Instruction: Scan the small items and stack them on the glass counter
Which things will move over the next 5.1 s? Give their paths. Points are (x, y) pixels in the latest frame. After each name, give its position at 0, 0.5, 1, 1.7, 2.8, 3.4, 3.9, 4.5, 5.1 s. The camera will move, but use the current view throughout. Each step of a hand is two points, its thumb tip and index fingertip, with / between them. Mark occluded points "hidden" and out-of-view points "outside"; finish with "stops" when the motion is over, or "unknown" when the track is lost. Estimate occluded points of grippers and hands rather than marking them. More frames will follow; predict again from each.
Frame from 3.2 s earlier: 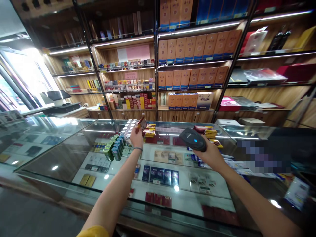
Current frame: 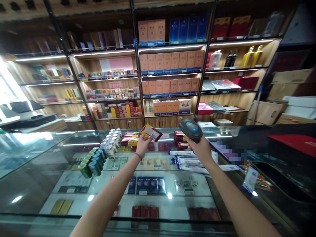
black barcode scanner: (191, 130) (169, 146) (164, 155) (171, 143) (183, 136) (205, 127) (205, 127) (201, 127) (182, 136)
red and yellow packet: (151, 132) (133, 138) (131, 137) (129, 127) (134, 134) (133, 133) (133, 133) (133, 133) hidden
red and yellow packet: (179, 133) (179, 133) (179, 133) (179, 133) (179, 133) (179, 133) (186, 134) (180, 128) (139, 136)
left hand: (154, 137)/(150, 135) (136, 140)/(133, 140) (134, 141)/(132, 140) (128, 131)/(128, 129) (133, 136)/(135, 135) (174, 137)/(176, 132) (186, 139)/(187, 135) (176, 132)/(178, 131) (140, 139)/(137, 138)
right hand: (186, 137)/(189, 134) (169, 155)/(169, 144) (166, 164)/(164, 151) (171, 151)/(171, 142) (179, 142)/(180, 137) (200, 133)/(202, 132) (201, 134)/(203, 129) (198, 134)/(200, 131) (178, 142)/(180, 138)

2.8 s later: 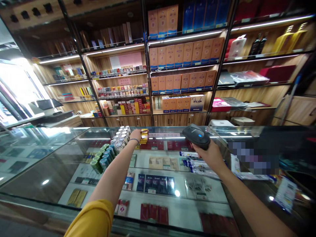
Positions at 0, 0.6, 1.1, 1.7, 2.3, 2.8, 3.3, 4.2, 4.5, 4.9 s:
black barcode scanner: (197, 137) (225, 127) (224, 127) (220, 127) (196, 136) (177, 151) (178, 151) (190, 140) (193, 139) (204, 132)
red and yellow packet: (195, 132) (195, 132) (200, 133) (194, 127) (149, 134) (141, 134) stops
left hand: (141, 134)/(143, 133) (186, 137)/(188, 131) (199, 139)/(201, 135) (188, 131)/(190, 130) (149, 138)/(146, 137) (143, 138)/(141, 137) (143, 137)/(141, 137) (138, 139)/(143, 136) (139, 140)/(144, 137) (146, 139)/(146, 131)
right hand: (192, 143)/(194, 137) (219, 134)/(221, 133) (219, 135)/(222, 129) (216, 135)/(218, 131) (191, 143)/(194, 138) (178, 160)/(177, 147) (178, 161)/(177, 148) (187, 148)/(188, 142) (189, 146)/(190, 142) (199, 139)/(201, 135)

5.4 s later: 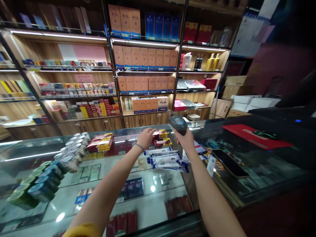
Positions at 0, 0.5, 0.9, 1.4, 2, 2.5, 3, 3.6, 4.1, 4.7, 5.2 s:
black barcode scanner: (178, 124) (179, 124) (174, 125) (159, 132) (139, 151) (140, 151) (147, 142) (158, 134) (160, 132) (174, 125) (179, 124)
red and yellow packet: (159, 132) (161, 133) (154, 127) (114, 137) (104, 139) (103, 138) (98, 127) (105, 135) (106, 135) (103, 135) (103, 135)
left hand: (153, 136)/(156, 130) (159, 137)/(160, 137) (148, 132)/(151, 129) (116, 141)/(112, 140) (106, 143)/(103, 142) (106, 142)/(103, 143) (95, 130)/(95, 129) (100, 135)/(102, 136) (101, 140)/(103, 140) (130, 131)/(133, 129) (158, 137)/(160, 134)
right hand: (175, 130)/(176, 128) (176, 130)/(177, 128) (171, 131)/(173, 127) (155, 138)/(157, 139) (139, 161)/(139, 150) (140, 162)/(139, 149) (145, 150)/(146, 141) (153, 141)/(156, 137) (155, 139)/(158, 139) (168, 131)/(171, 131) (176, 131)/(177, 127)

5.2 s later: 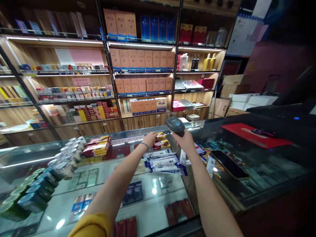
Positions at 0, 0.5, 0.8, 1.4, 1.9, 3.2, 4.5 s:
black barcode scanner: (176, 126) (170, 127) (169, 127) (141, 147) (134, 158) (149, 140) (176, 126)
red and yellow packet: (159, 135) (158, 136) (152, 127) (100, 143) (97, 145) stops
left hand: (156, 139)/(159, 136) (155, 138)/(156, 138) (149, 132)/(149, 131) (105, 147)/(102, 146) (102, 147)/(100, 146) (93, 148)/(97, 147) (146, 140)/(149, 135)
right hand: (173, 133)/(174, 129) (168, 134)/(170, 131) (167, 134)/(168, 131) (138, 156)/(140, 150) (134, 168)/(133, 155) (145, 148)/(149, 146) (172, 133)/(176, 133)

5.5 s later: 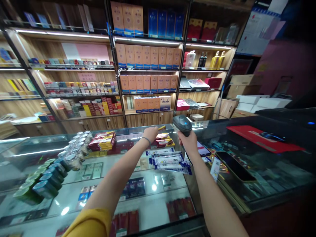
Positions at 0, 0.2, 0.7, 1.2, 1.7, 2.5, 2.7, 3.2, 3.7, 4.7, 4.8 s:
black barcode scanner: (183, 125) (179, 126) (156, 136) (139, 155) (141, 154) (152, 141) (155, 139) (156, 139) (168, 129) (189, 122) (188, 122)
red and yellow packet: (160, 128) (149, 129) (111, 140) (102, 140) (101, 141) (102, 130) (105, 134) stops
left hand: (157, 132)/(157, 132) (145, 131)/(145, 130) (113, 145)/(110, 143) (107, 145)/(104, 144) (107, 145)/(103, 144) (101, 131)/(105, 130) (102, 133)/(105, 134) (104, 137)/(107, 135) (113, 132)/(116, 129) (167, 146)/(166, 146) (167, 146)/(168, 146)
right hand: (177, 131)/(181, 132) (173, 131)/(176, 134) (150, 145)/(154, 148) (140, 164)/(140, 153) (141, 164)/(140, 152) (149, 150)/(150, 140) (151, 148)/(153, 139) (152, 146)/(154, 139) (162, 136)/(166, 139) (182, 128)/(185, 129) (182, 128)/(185, 129)

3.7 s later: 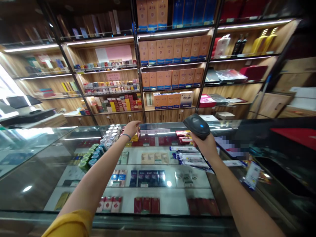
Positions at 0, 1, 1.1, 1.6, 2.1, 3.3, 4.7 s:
black barcode scanner: (197, 126) (223, 120) (222, 120) (218, 121) (194, 128) (170, 144) (195, 128)
red and yellow packet: (185, 139) (192, 139) (193, 138) (183, 127) (143, 132) (132, 129) (131, 130)
left hand: (139, 126)/(142, 123) (192, 144)/(190, 144) (191, 144)/(192, 144) (179, 130)/(180, 128) (143, 134)/(140, 134) (133, 133)/(131, 134) (138, 136)/(141, 130)
right hand: (190, 133)/(194, 136) (214, 126)/(218, 127) (213, 126)/(216, 127) (209, 126)/(213, 129) (186, 135)/(190, 138) (169, 153)/(169, 141) (189, 134)/(193, 137)

